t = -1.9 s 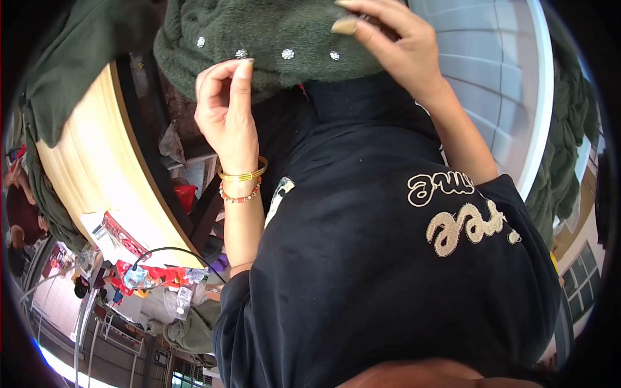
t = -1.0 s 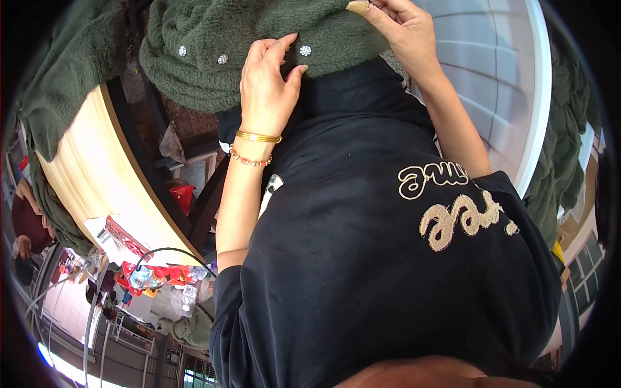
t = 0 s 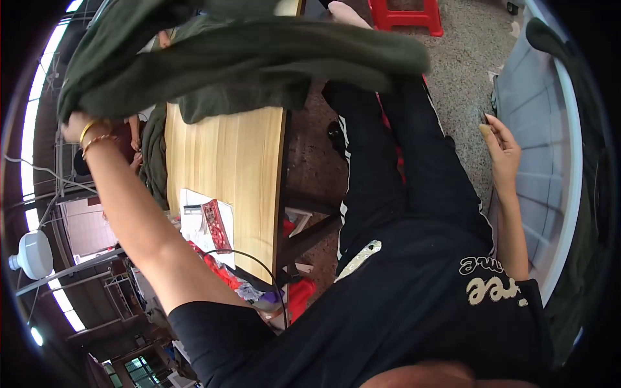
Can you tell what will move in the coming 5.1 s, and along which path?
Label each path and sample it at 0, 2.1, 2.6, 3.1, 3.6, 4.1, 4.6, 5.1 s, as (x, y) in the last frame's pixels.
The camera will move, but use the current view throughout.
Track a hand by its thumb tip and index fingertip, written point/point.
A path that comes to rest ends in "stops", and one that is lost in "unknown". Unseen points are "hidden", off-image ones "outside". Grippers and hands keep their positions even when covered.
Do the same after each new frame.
fuzzy green cardigan with jeweled buttons: hidden (575, 220) (571, 236) (593, 201) (496, 90) (454, 149) (395, 135) (396, 143)
small black thread snips: (490, 124) hidden hidden hidden hidden hidden (484, 105) (476, 165)

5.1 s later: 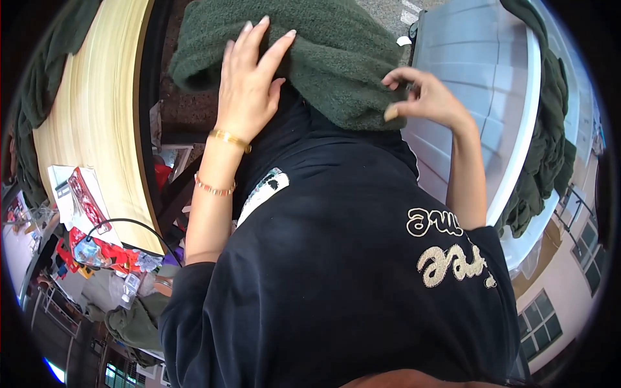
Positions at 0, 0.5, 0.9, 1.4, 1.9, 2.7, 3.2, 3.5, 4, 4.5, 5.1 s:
fuzzy green cardigan with jeweled buttons: (306, 53) (330, 37) (298, 27) (288, 31) (290, 35) (266, 23) (276, 24) (274, 20) (291, 27) (285, 35) (286, 37)
small black thread snips: (411, 90) (413, 29) outside (392, 29) (401, 41) (422, 54) (425, 47) (413, 48) (388, 50) (375, 55) (371, 56)
left hand: (275, 75)/(296, 38) (135, 36)/(180, 1) (180, 38)/(176, 25) (258, 39)/(245, 22) (233, 52)/(229, 34) (377, 45)/(348, 34) (368, 36)/(357, 33) (345, 31)/(339, 33) (345, 40)/(335, 39) (339, 44)/(332, 44) (341, 50)/(335, 47)
right hand: (391, 117)/(388, 88) (532, 44)/(507, 17) outside (364, 31)/(358, 26) (377, 42)/(369, 35) (404, 46)/(400, 42) (406, 41)/(401, 34) (390, 45)/(383, 33) (382, 52)/(380, 39) (371, 63)/(370, 41) (368, 61)/(364, 43)

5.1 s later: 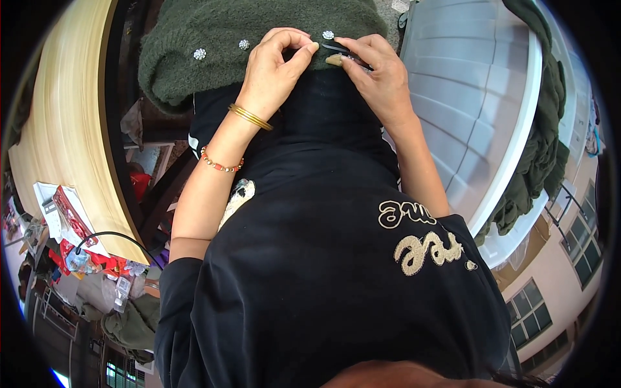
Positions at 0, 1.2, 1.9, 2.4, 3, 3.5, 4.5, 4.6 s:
fuzzy green cardigan with jeweled buttons: (257, 34) (257, 31) (257, 29) (258, 30) (256, 33) (262, 22) (268, 23) (267, 24)
small black thread snips: (347, 54) (353, 60) (347, 56) (347, 53) (340, 58) (362, 57) (357, 68) (356, 69)
left hand: (314, 49)/(307, 45) (319, 49)/(309, 42) (318, 49)/(311, 48) (321, 50)/(312, 48) (321, 61)/(315, 58) (229, 65)/(214, 38) (272, 61)/(267, 58) (273, 67)/(268, 64)
right hand: (345, 60)/(341, 39) (345, 66)/(343, 47) (342, 62)/(340, 42) (342, 61)/(341, 42) (342, 63)/(338, 47) (356, 63)/(354, 43) (351, 77)/(347, 55) (351, 77)/(346, 54)

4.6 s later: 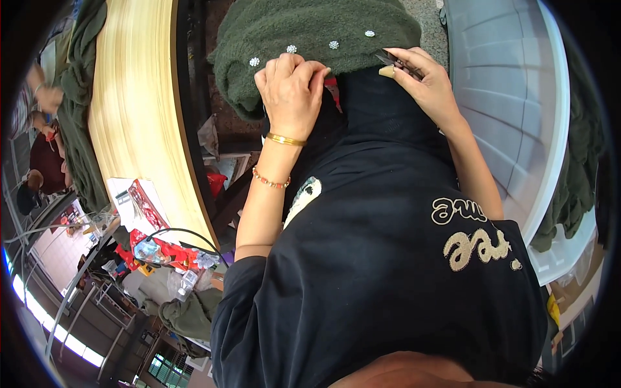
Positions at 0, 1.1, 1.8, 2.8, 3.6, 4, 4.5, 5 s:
fuzzy green cardigan with jeweled buttons: (315, 37) hidden (85, 55) stops
fuzzy green cardigan with jeweled buttons: hidden hidden (574, 188) (568, 168) hidden (305, 21) (349, 80) (346, 70)
small black thread snips: (399, 64) (412, 55) hidden hidden hidden hidden (281, 50) outside
right hand: (395, 72)/(386, 52) (404, 63)/(402, 46) unknown

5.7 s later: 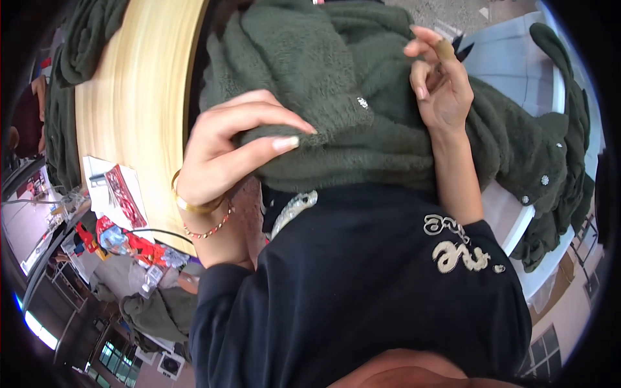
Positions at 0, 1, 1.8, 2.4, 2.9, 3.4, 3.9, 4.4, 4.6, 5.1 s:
fuzzy green cardigan with jeweled buttons: (340, 102) (350, 130) (350, 112) (339, 115) (327, 116) (323, 129) (321, 134) (325, 133) (324, 121) (344, 95)
small black thread snips: (459, 51) (376, 86) (352, 148) (350, 151) (352, 125) (312, 87) (319, 92) (318, 95) (319, 101) (312, 125)
left hand: (284, 140)/(300, 127) (325, 112)/(315, 86) (297, 88)/(288, 62) (303, 123)/(300, 102) (288, 100)/(283, 98) (288, 94)/(286, 91) (293, 92)/(293, 90) (294, 93)/(293, 90) (285, 88)/(278, 79) (298, 74)/(280, 54)
right hand: (443, 51)/(410, 31) (350, 98)/(341, 92) (336, 153)/(329, 145) (337, 157)/(328, 151) (342, 138)/(330, 123) (325, 102)/(305, 75) (333, 101)/(324, 82) (333, 101)/(318, 83) (334, 106)/(321, 89) (323, 137)/(315, 115)

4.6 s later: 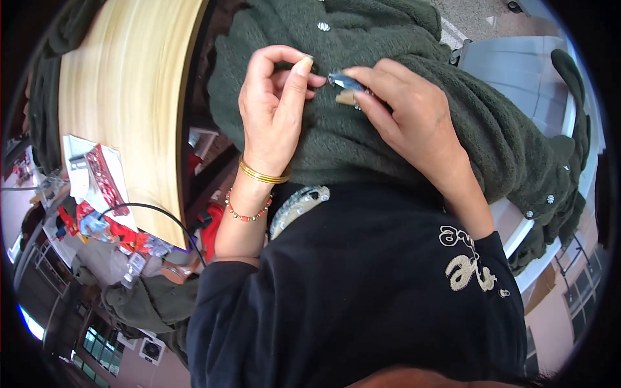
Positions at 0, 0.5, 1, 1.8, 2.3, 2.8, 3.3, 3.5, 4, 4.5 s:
fuzzy green cardigan with jeweled buttons: (349, 107) (372, 81) (369, 83) (373, 85) (367, 83) (365, 99) (368, 104) (372, 103) (367, 102) (366, 103)
small black thread snips: (347, 83) (333, 108) (334, 112) (331, 117) (329, 114) (378, 74) (355, 35) (358, 39) (359, 41) (351, 41)
left hand: (310, 63)/(301, 52) (321, 50)/(302, 25) (306, 52)/(297, 42) (299, 21)/(289, 9) (302, 21)/(297, 18) (317, 19)/(319, 20) (335, 40)/(339, 39) (333, 38)/(334, 35) (328, 31)/(327, 27) (333, 33)/(327, 30)
right hand: (363, 92)/(352, 70) (342, 124)/(337, 98) (341, 127)/(336, 101) (340, 132)/(337, 107) (338, 130)/(336, 104) (382, 88)/(361, 63) (362, 47)/(349, 32) (360, 52)/(349, 33) (359, 54)/(353, 35) (360, 50)/(357, 34)

